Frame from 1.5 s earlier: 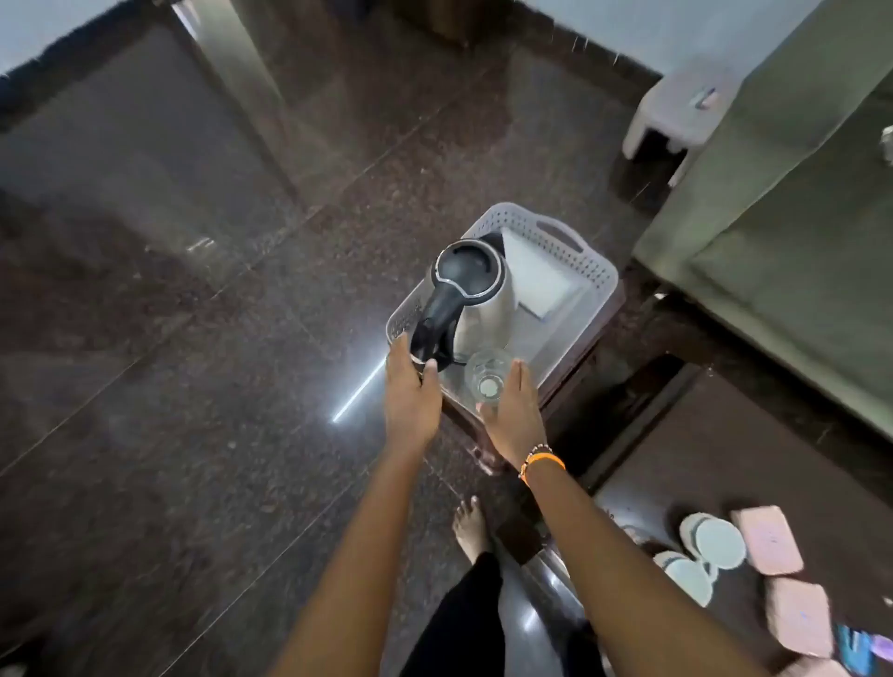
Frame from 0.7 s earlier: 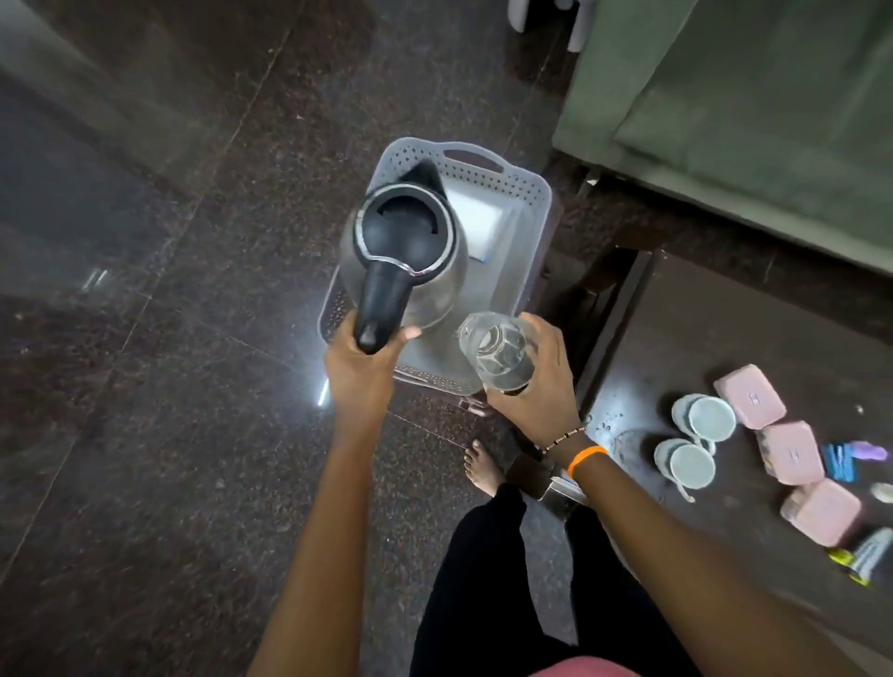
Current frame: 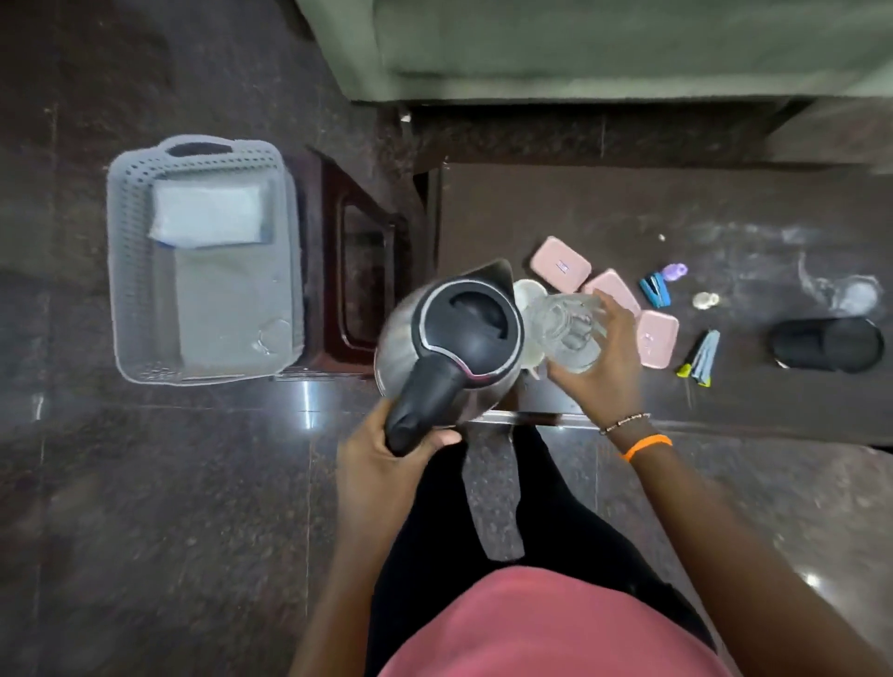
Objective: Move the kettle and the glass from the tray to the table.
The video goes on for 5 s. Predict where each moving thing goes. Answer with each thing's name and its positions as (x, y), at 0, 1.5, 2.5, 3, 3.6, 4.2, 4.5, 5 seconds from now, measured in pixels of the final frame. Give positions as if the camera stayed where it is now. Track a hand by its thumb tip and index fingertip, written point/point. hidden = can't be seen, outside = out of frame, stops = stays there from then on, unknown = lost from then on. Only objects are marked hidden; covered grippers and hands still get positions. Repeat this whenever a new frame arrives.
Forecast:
steel kettle with black lid and handle: (451, 349) (616, 394) (618, 366) (616, 377) (611, 394) (604, 402) stops
left hand: (460, 435)/(436, 414) (605, 436)/(559, 457) (607, 387)/(564, 409) (609, 399)/(565, 420) (611, 412)/(570, 434) stops
right hand: (543, 360)/(593, 296) (607, 374)/(608, 330) (604, 359)/(608, 339) (603, 360)/(606, 345) stops

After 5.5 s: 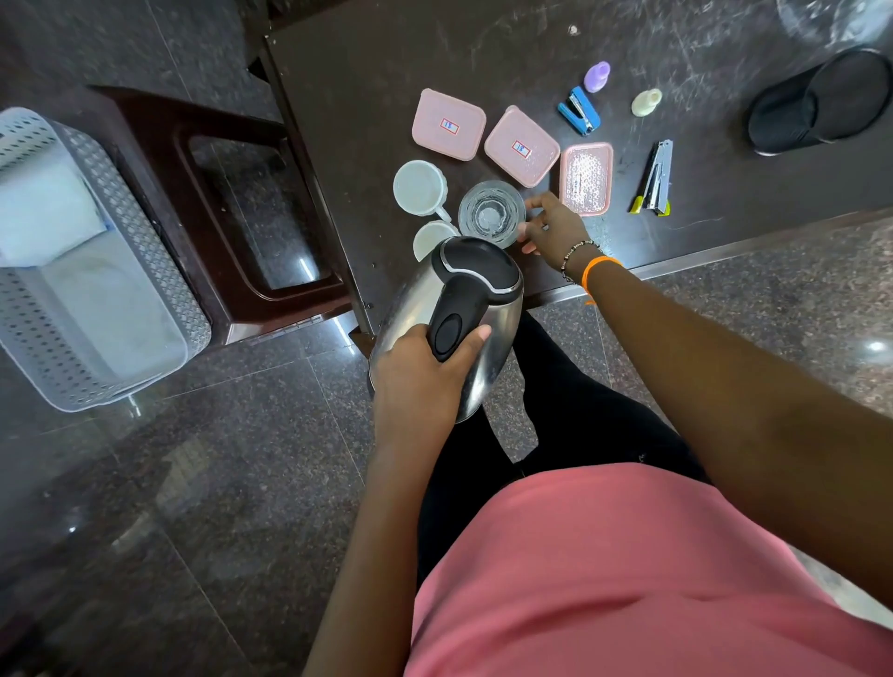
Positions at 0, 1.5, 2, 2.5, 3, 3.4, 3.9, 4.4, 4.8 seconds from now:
left hand: (485, 322)/(453, 357) (484, 320)/(448, 359) (480, 313)/(450, 348) (482, 307)/(445, 342) (483, 308)/(445, 344) (481, 307)/(442, 346) (485, 306)/(443, 344) (485, 300)/(447, 339) (485, 300)/(447, 337)

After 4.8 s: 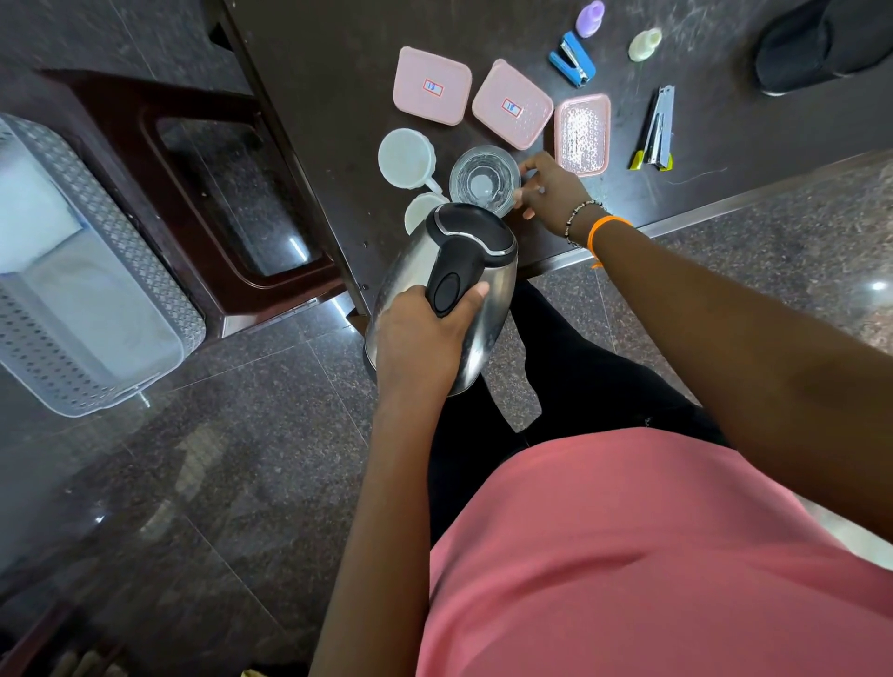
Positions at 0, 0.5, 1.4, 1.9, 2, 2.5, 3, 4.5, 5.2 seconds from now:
steel kettle with black lid and handle: (446, 285) (445, 284) (446, 284) (442, 284) (442, 284) (450, 278) (439, 274) (46, 288) (79, 266)
left hand: (485, 277)/(448, 320) (485, 276)/(446, 318) (487, 272)/(448, 315) (482, 270)/(444, 314) (481, 270)/(440, 313) (482, 294)/(437, 331) (440, 358)/(407, 352) outside (4, 391)/outside
right hand: (518, 195)/(519, 179) (520, 198)/(521, 179) (516, 198)/(515, 181) (517, 195)/(518, 179) (517, 194)/(519, 177) (519, 194)/(518, 176) (522, 189)/(539, 169) (134, 259)/(151, 244) (132, 252)/(150, 243)

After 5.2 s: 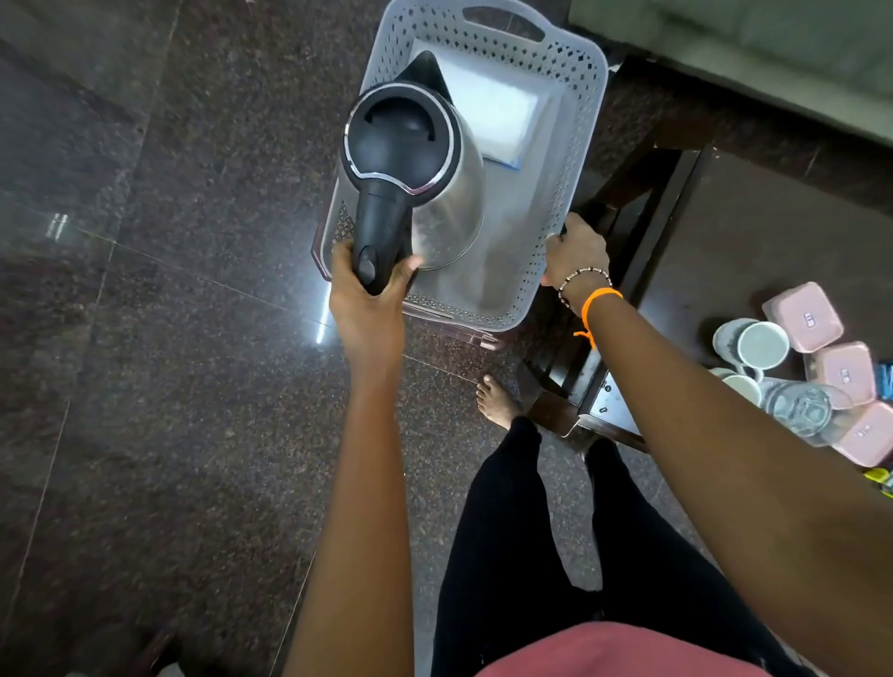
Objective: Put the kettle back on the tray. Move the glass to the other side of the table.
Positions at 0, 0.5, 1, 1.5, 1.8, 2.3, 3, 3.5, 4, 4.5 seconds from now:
steel kettle with black lid and handle: (410, 174) (387, 198) stops
clear drinking glass: (805, 409) (805, 409) (805, 409) (853, 425) outside outside outside outside stops
left hand: (421, 254)/(382, 249) (603, 376)/(611, 344) (813, 477)/(826, 473) (883, 454)/outside outside outside outside (717, 352)/(745, 338) (510, 276)/(518, 261) (509, 258)/(522, 244)
right hand: (555, 234)/(555, 236) (647, 344)/(642, 327) (801, 445)/(837, 380) (838, 462)/(874, 397) outside outside outside (766, 327)/(753, 318) (527, 201)/(512, 179) (535, 143)/(517, 138)

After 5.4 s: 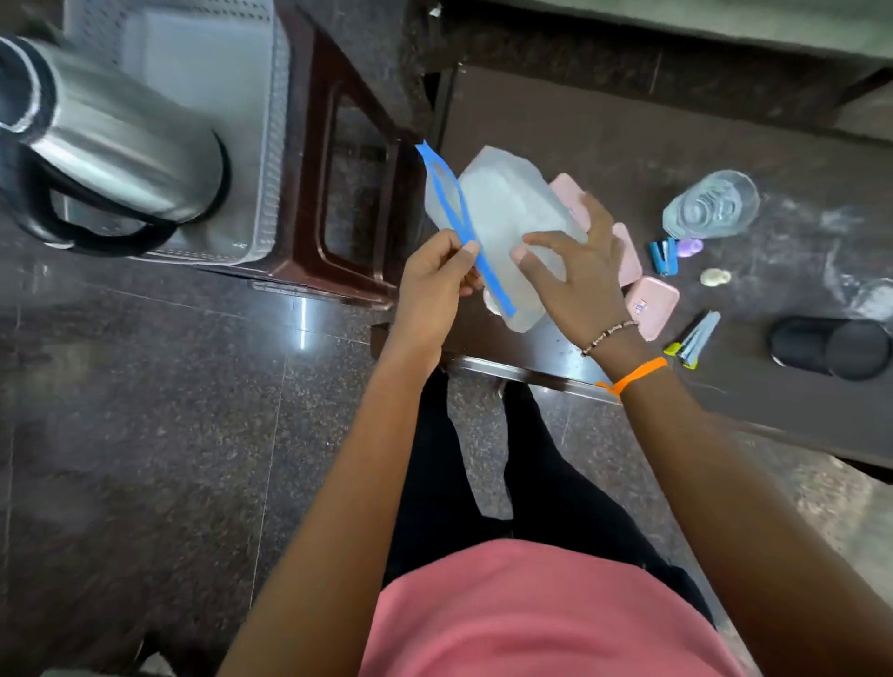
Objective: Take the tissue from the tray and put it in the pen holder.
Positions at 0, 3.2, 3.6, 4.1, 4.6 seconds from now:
blue-zip plastic bag of tissues: (500, 230) (577, 283) (598, 281) (695, 338) (803, 359)
folded white tissue: hidden (675, 264) (711, 267) (655, 296) (849, 331)
left hand: (470, 250)/(483, 261) (504, 271)/(483, 273) (517, 277)/(544, 260) (666, 279)/(659, 286) (694, 338)/(729, 323)
right hand: (513, 257)/(518, 248) (698, 264)/(713, 229) (728, 266)/(733, 236) (673, 278)/(682, 286) (878, 349)/outside

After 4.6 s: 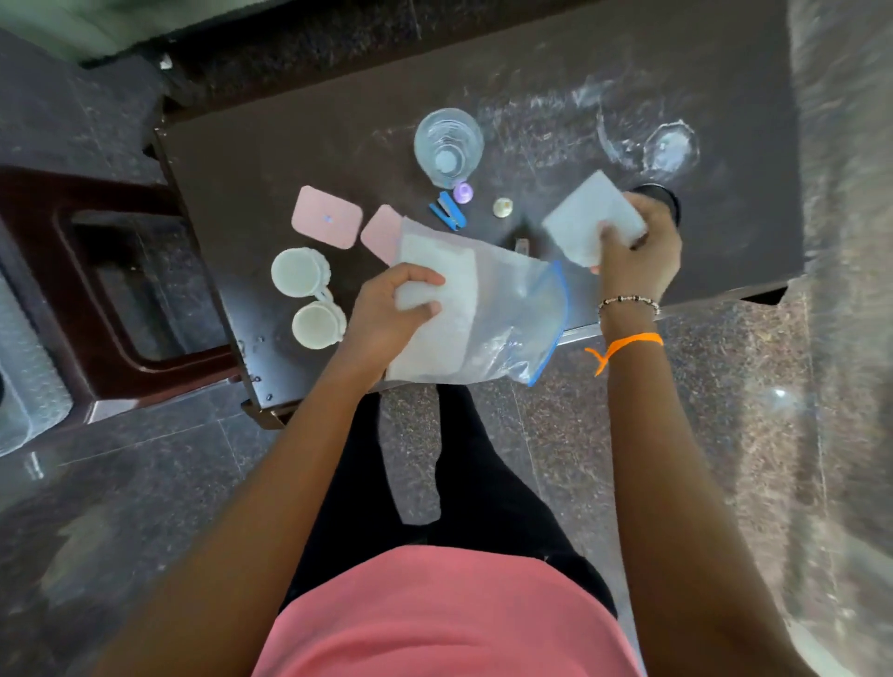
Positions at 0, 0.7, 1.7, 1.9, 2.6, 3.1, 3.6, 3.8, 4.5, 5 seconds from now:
blue-zip plastic bag of tissues: (474, 310) (498, 292) (406, 357) (401, 344) (427, 350) (419, 318) stops
folded white tissue: (592, 219) (643, 211) (640, 219) (640, 219) (640, 219) (640, 219) (636, 211) (586, 176) (518, 132) (515, 129)
black mesh pen holder: (653, 205) (653, 205) (653, 205) (653, 205) (653, 205) (653, 205) (634, 214) (584, 176) (519, 131) (516, 131)
left hand: (440, 307)/(445, 285) (445, 297)/(420, 229) (357, 373)/(345, 314) (353, 353)/(339, 309) (356, 331)/(350, 304) (442, 348)/(447, 332) (474, 286)/(479, 269) (458, 268)/(465, 247) (421, 249)/(424, 230) (405, 292)/(406, 275)
right hand: (609, 231)/(623, 203) (646, 203)/(665, 193) (452, 340)/(488, 313) (456, 331)/(454, 321) (476, 356)/(492, 342) (573, 277)/(581, 273) (638, 247)/(634, 246) (595, 215)/(594, 215) (538, 167)/(542, 167) (523, 198)/(514, 199)

